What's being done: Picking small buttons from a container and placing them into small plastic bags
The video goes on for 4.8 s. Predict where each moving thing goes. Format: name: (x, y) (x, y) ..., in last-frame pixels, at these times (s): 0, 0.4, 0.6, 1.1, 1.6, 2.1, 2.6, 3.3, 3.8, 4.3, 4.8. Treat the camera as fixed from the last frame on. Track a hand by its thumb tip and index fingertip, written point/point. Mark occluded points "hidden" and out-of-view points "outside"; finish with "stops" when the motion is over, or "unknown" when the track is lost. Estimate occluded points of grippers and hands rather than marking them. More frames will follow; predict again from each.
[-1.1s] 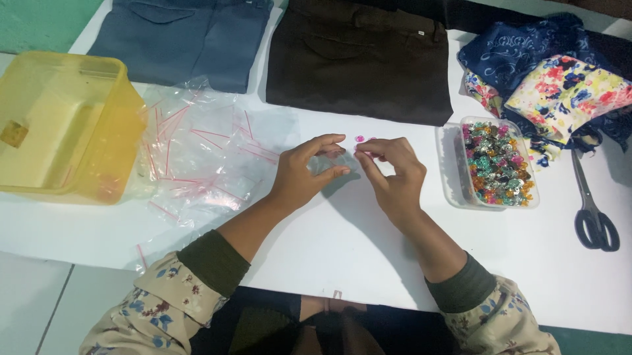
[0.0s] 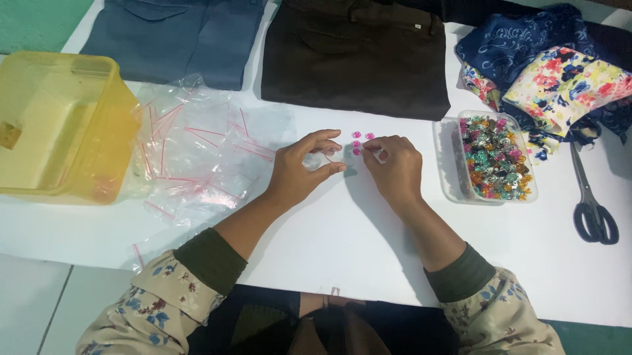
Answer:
pink button: hidden hidden hidden hidden (368, 148) hidden hidden (347, 147) hidden hidden hidden
left hand: (345, 166)/(339, 135) (346, 166)/(340, 135) (345, 168)/(338, 134) (343, 166)/(337, 132) (344, 167)/(338, 132) (345, 169)/(339, 132) (344, 168)/(338, 130) (347, 168)/(334, 125) (349, 169)/(332, 116) stops
right hand: (367, 152)/(367, 147) (342, 154)/(339, 147) (355, 144)/(353, 139) (359, 154)/(354, 149) (353, 148)/(352, 139) (362, 136)/(359, 134) (370, 147)/(366, 139) (350, 148)/(349, 144) (364, 143)/(359, 132) (359, 152)/(352, 145) (345, 151)/(344, 141)

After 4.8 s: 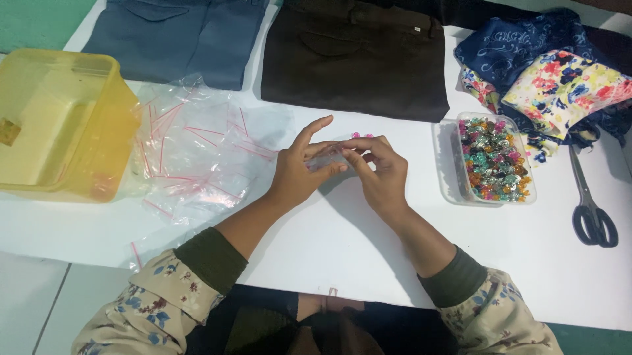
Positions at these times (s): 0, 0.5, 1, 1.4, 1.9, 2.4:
pink button: (355, 135) (356, 137) (350, 142) (344, 146) hidden hidden
right hand: (343, 151)/(342, 142) (357, 140)/(353, 130) (358, 148)/(350, 147) (346, 145)/(345, 131) (367, 140)/(364, 125) (364, 143)/(359, 133)

